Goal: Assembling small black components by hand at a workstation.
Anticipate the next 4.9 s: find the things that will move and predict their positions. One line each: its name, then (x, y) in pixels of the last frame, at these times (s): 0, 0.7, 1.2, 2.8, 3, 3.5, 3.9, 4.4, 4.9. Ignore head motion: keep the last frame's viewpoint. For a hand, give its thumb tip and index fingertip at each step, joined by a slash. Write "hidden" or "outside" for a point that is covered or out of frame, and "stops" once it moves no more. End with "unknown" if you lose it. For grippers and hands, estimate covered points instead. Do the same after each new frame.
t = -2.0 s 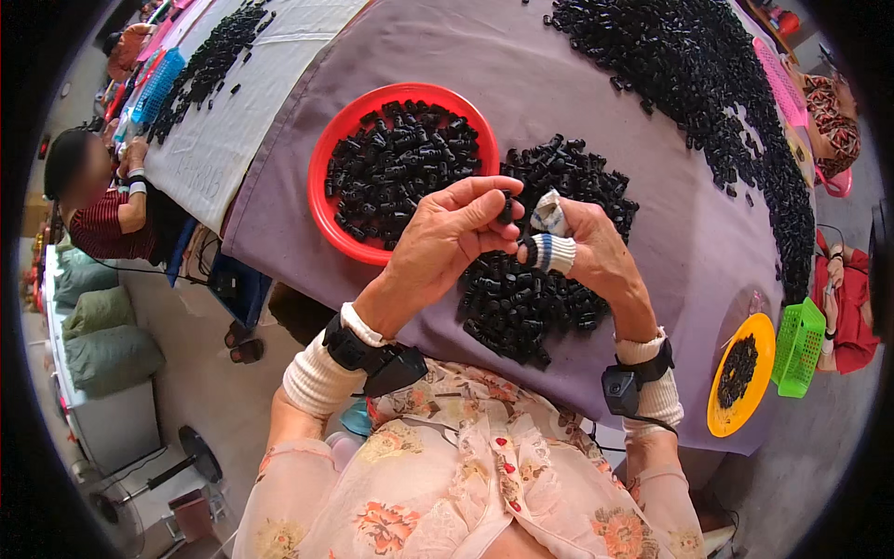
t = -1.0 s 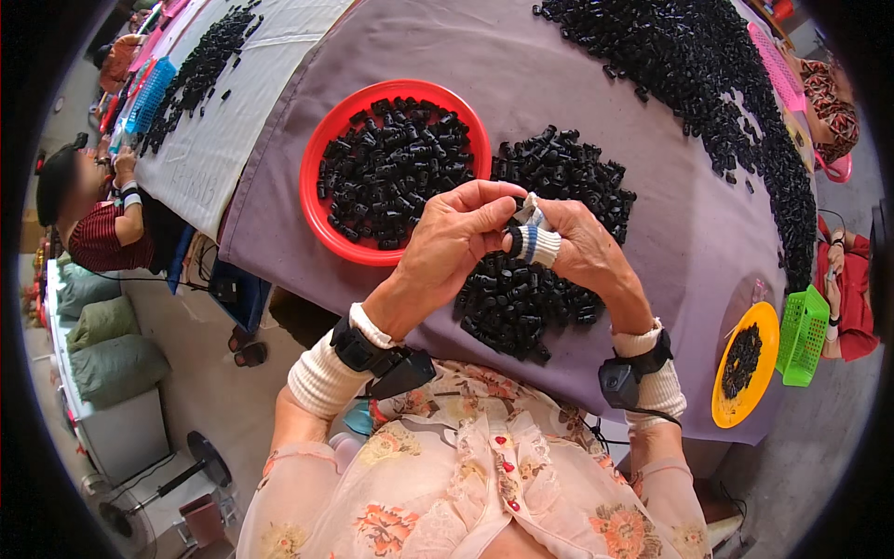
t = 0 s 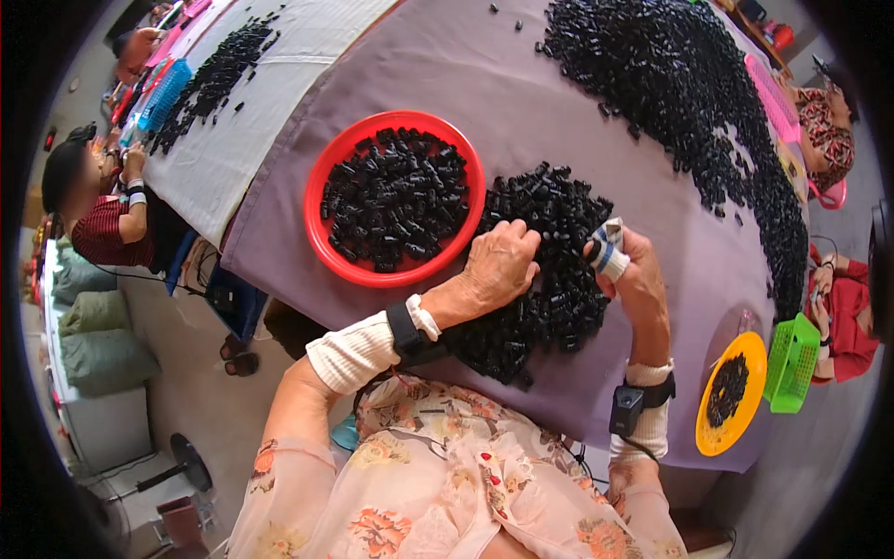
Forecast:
small black plastic component: hidden (495, 212) (510, 219) (498, 214) (496, 221) (509, 241) stops
left hand: (533, 265)/(530, 248) (473, 199)/(497, 192) (489, 222)/(497, 212) (480, 203)/(502, 190) (480, 206)/(503, 197) (492, 223)/(516, 217) stops
right hand: (589, 246)/(586, 251) (493, 244)/(516, 233) (520, 235)/(515, 199) (500, 242)/(512, 228) (501, 247)/(514, 234) (499, 273)/(513, 251) (497, 280)/(514, 257) (497, 281)/(512, 262) (502, 276)/(516, 262)

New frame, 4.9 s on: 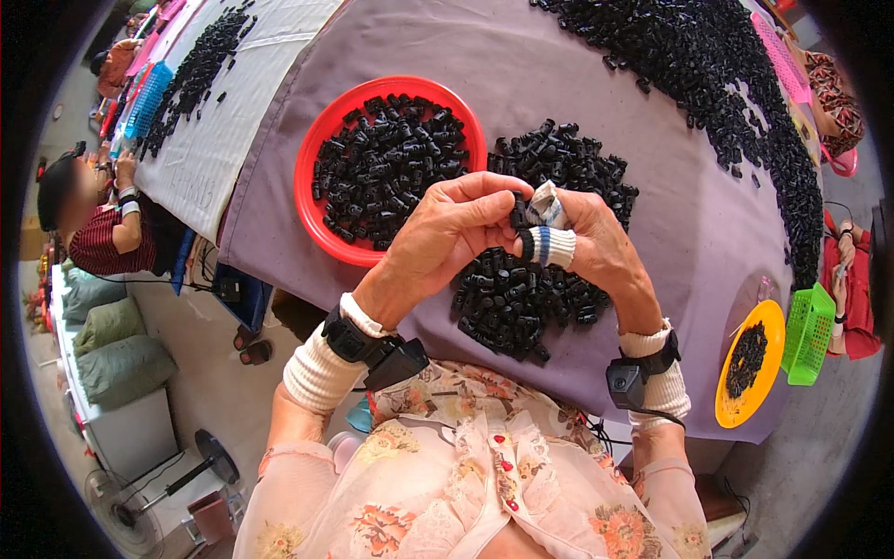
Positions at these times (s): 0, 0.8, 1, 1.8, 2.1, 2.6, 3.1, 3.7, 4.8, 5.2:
right hand: (512, 249)/(527, 233) (524, 227)/(540, 219) (526, 223)/(536, 212) (511, 239)/(530, 222) (506, 245)/(527, 228) (503, 248)/(521, 227) (505, 244)/(525, 232) (511, 248)/(533, 230) (508, 252)/(518, 231) (503, 249)/(526, 233)

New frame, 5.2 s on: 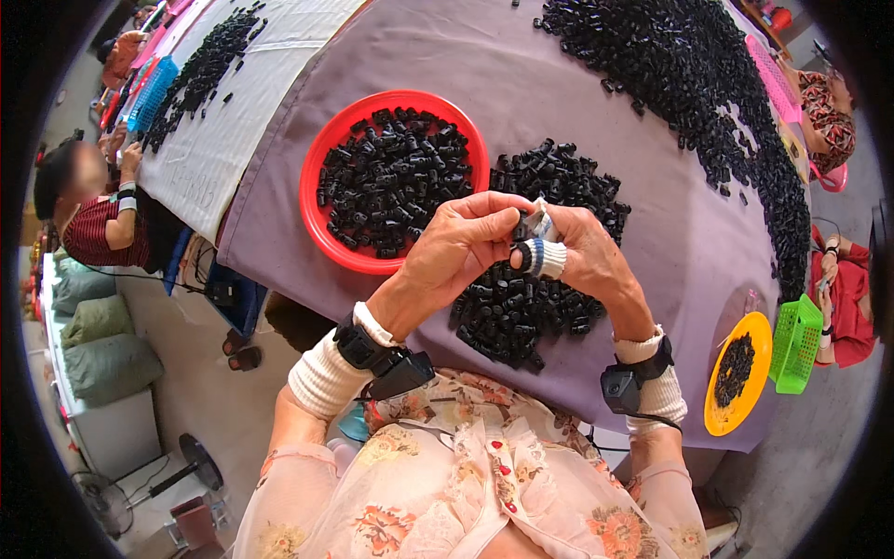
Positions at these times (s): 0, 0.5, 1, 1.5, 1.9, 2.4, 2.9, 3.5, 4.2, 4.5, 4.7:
small black plastic component: (522, 228) (520, 227) (519, 221) (522, 226) (504, 222) (507, 226) (508, 228) (508, 225) (515, 235) (525, 246) (532, 253)
left hand: (509, 207)/(529, 207) (506, 209)/(528, 205) (503, 203)/(528, 198) (507, 219)/(517, 206) (488, 208)/(511, 201) (493, 210)/(514, 204) (493, 210)/(515, 203) (494, 208)/(513, 202) (506, 219)/(524, 215) (516, 230)/(533, 225) (521, 238)/(539, 232)
right hand: (506, 259)/(527, 244) (507, 257)/(518, 239) (508, 253)/(530, 242) (506, 254)/(524, 239) (495, 250)/(519, 236) (497, 254)/(512, 239) (495, 255)/(514, 239) (492, 251)/(511, 240) (503, 265)/(515, 243) (514, 272)/(526, 256) (517, 281)/(529, 263)

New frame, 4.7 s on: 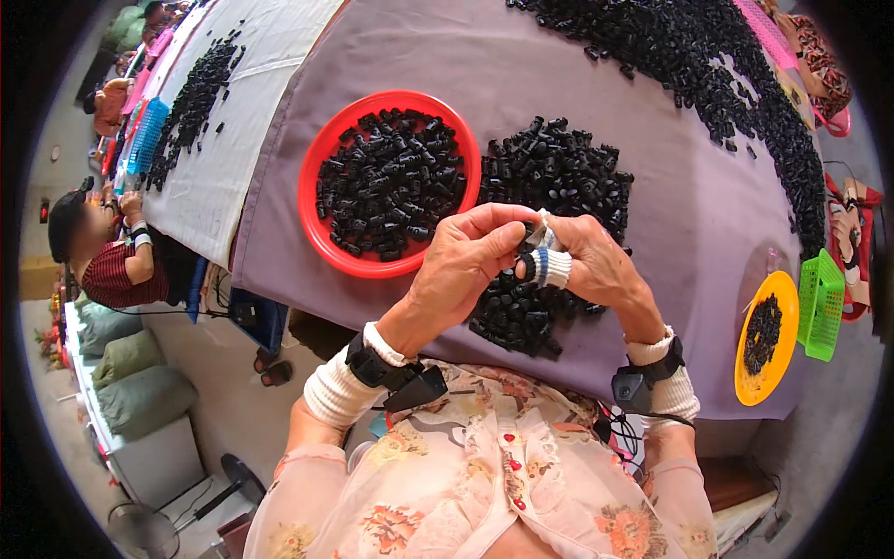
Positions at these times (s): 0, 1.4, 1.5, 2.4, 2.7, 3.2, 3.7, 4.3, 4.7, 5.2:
small black plastic component: hidden hidden hidden (518, 223) (516, 218) (506, 208) (507, 219) stops
left hand: (513, 223)/(532, 215) (467, 245)/(484, 230) (466, 247)/(484, 232) (508, 230)/(511, 210) (500, 219)/(505, 198) (480, 195)/(503, 182) (489, 202)/(513, 193) stops
right hand: (515, 268)/(528, 248) (575, 215)/(583, 224) (571, 218)/(579, 228) (530, 226)/(535, 216) (530, 223)/(534, 211) (511, 231)/(529, 218) (501, 255)/(523, 231) (502, 265)/(512, 235) (498, 251)/(512, 234) (510, 248)/(520, 242)

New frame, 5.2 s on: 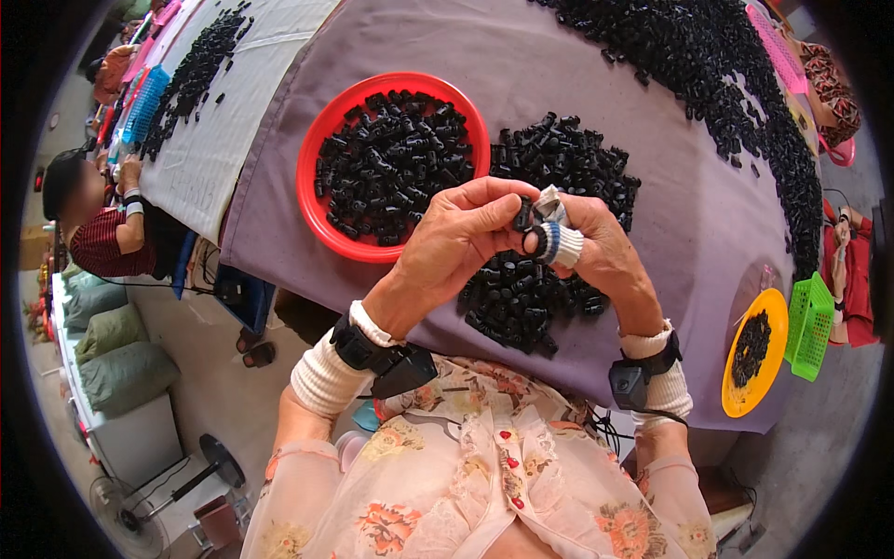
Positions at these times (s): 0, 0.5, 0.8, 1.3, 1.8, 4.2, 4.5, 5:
right hand: (520, 242)/(529, 237) (509, 256)/(527, 243) stops

